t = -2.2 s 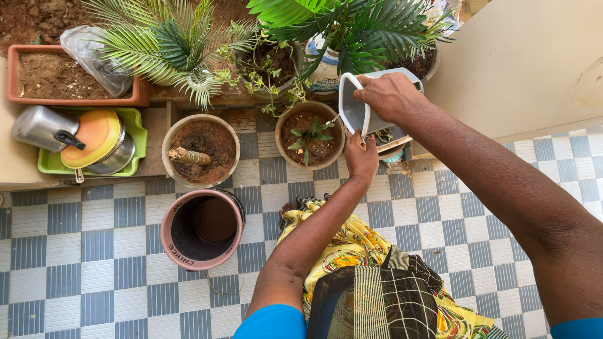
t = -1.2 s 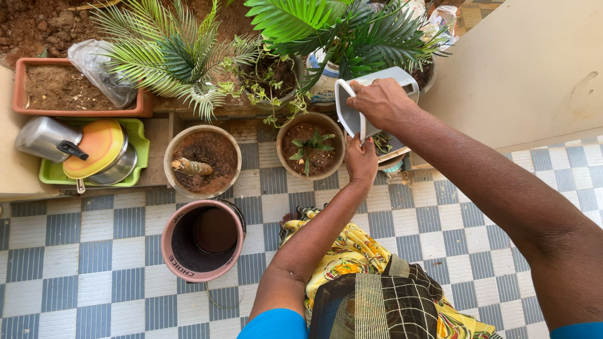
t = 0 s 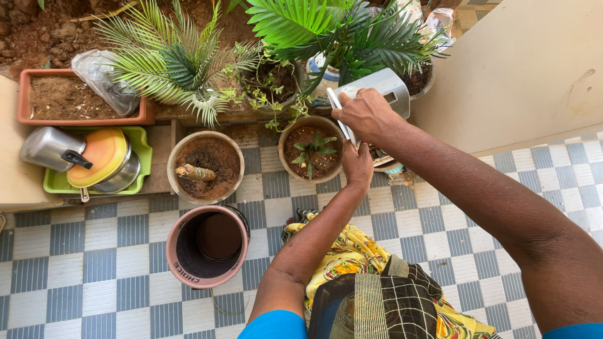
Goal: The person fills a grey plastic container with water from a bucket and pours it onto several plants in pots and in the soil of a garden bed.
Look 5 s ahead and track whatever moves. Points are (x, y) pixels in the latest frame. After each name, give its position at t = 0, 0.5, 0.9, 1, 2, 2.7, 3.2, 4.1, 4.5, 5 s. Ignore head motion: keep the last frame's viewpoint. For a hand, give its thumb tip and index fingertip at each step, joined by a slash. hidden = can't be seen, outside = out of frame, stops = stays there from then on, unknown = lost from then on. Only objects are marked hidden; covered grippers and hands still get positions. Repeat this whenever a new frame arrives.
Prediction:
grey plastic container with white rim: (371, 104) (364, 125) (357, 140) (354, 143) (357, 177) (362, 206) (357, 229) (313, 260) (280, 283) (245, 313)
left hand: (364, 140)/(361, 141) (357, 137)/(352, 141) (358, 152)/(350, 151) (357, 158)/(348, 154) (359, 200)/(351, 195) (364, 227)/(356, 222) (361, 251)/(352, 247) (316, 280)/(307, 274) (283, 305)/(274, 298) outside/(241, 336)
right hand: (355, 126)/(344, 114) (375, 124)/(364, 114) (376, 152)/(373, 137) (373, 159)/(372, 142) (373, 201)/(379, 192) (379, 228)/(385, 218) (376, 251)/(380, 242) (333, 285)/(337, 275) (298, 308)/(303, 297) (265, 333)/(269, 323)

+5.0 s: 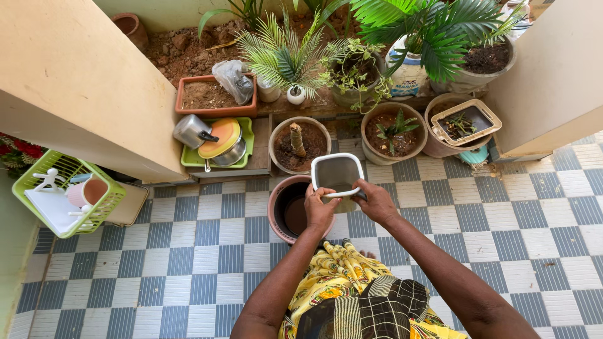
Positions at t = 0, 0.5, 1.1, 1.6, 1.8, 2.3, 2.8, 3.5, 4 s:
grey plastic container with white rim: (337, 179) (330, 204) (332, 212) (324, 208) (318, 209) (316, 211) (319, 211) stops
left hand: (340, 200)/(334, 195) (334, 224)/(327, 218) (338, 230)/(331, 226) (327, 223)/(321, 219) (321, 222)/(315, 218) (315, 222)/(311, 218) (318, 216)/(312, 211) (316, 210)/(310, 206) (316, 211)/(309, 207)
right hand: (353, 199)/(356, 190) (345, 221)/(347, 212) (349, 226)/(348, 219) (337, 220)/(336, 214) (331, 221)/(330, 214) (325, 220)/(326, 213) (327, 215)/(329, 208) (323, 210)/(326, 204) (323, 211)/(327, 206)

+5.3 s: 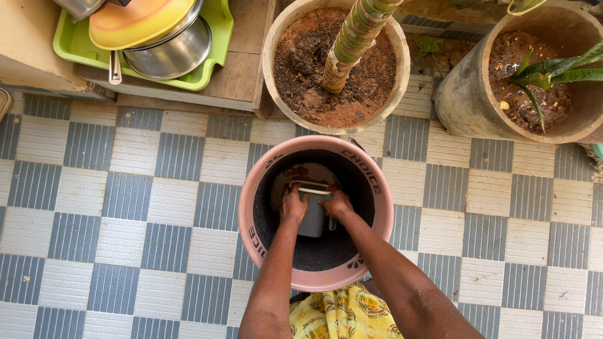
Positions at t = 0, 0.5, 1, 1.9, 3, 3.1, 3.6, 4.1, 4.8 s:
grey plastic container with white rim: (310, 206) (310, 206) (310, 198) (305, 230) (327, 332) outside hidden hidden hidden
left hand: (306, 196)/(297, 183) (306, 195)/(298, 181) (307, 206)/(299, 200) (299, 267)/(279, 253) outside/(251, 329) outside outside outside unknown
right hand: (318, 202)/(327, 192) (319, 201)/(327, 190) (326, 208)/(326, 193) (347, 269)/(355, 244) outside outside outside unknown

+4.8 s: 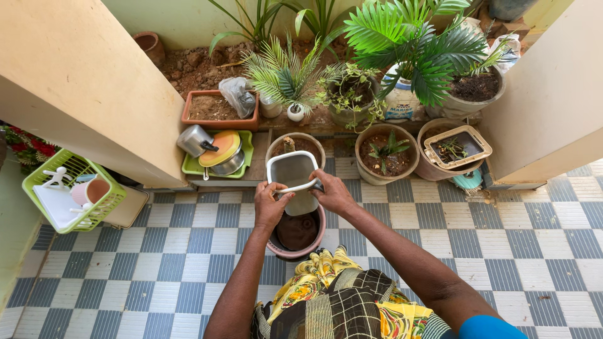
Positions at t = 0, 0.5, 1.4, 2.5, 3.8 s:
grey plastic container with white rim: (294, 180) (285, 159) (279, 130) (317, 87) (339, 54)
left hand: (294, 194)/(285, 189) (284, 175)/(276, 169) (278, 145)/(271, 140) (318, 103)/(310, 99) (339, 69)/(331, 65)
right hand: (312, 193)/(312, 182) (302, 174)/(303, 163) (294, 143)/(296, 132) (334, 96)/(333, 85) (354, 61)/(354, 51)

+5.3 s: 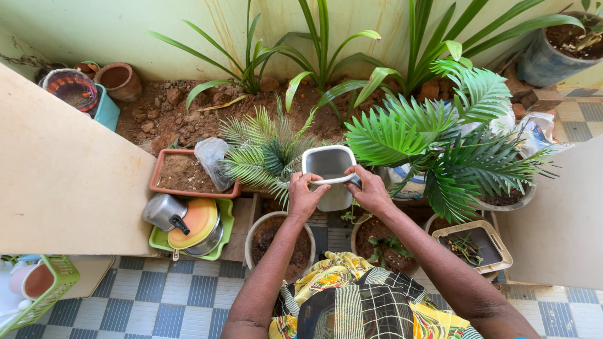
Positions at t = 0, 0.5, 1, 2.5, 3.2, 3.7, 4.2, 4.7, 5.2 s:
grey plastic container with white rim: (330, 173) (315, 155) (307, 145) (328, 100) (345, 55) (350, 20) outside stops
left hand: (329, 188)/(319, 181) (312, 167)/(304, 162) (301, 154)/(293, 151) (322, 109)/(313, 107) (335, 63)/(327, 61) (337, 23)/(332, 24) outside outside outside
right hand: (346, 186)/(348, 173) (330, 161)/(328, 150) (320, 145)/(315, 134) (343, 99)/(339, 83) (360, 51)/(367, 30) (360, 12)/outside outside outside outside

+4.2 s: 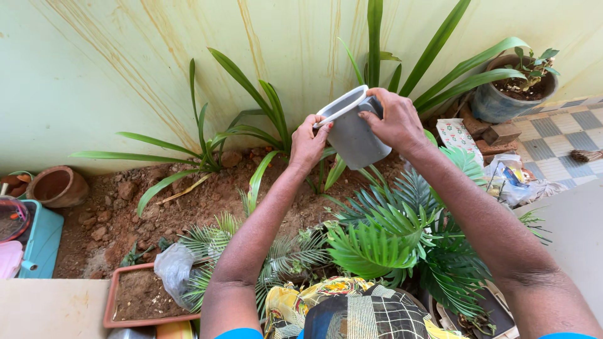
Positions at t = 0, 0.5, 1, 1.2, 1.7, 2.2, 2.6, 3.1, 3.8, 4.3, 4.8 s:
grey plastic container with white rim: (353, 128) (349, 113) (345, 109) (345, 108) (342, 105) (342, 100) (340, 93) stops
left hand: (330, 123)/(324, 124) (326, 107)/(321, 108) (323, 102)/(319, 102) (321, 100)/(319, 101) (319, 97)/(317, 98) (318, 92)/(316, 91) (317, 85)/(315, 85) stops
right hand: (362, 115)/(369, 92) (353, 95)/(359, 76) (347, 91)/(355, 73) (346, 89)/(352, 71) (342, 85)/(348, 69) (340, 79)/(347, 63) (339, 72)/(346, 56) (336, 64)/(342, 48) (337, 67)/(343, 50) stops

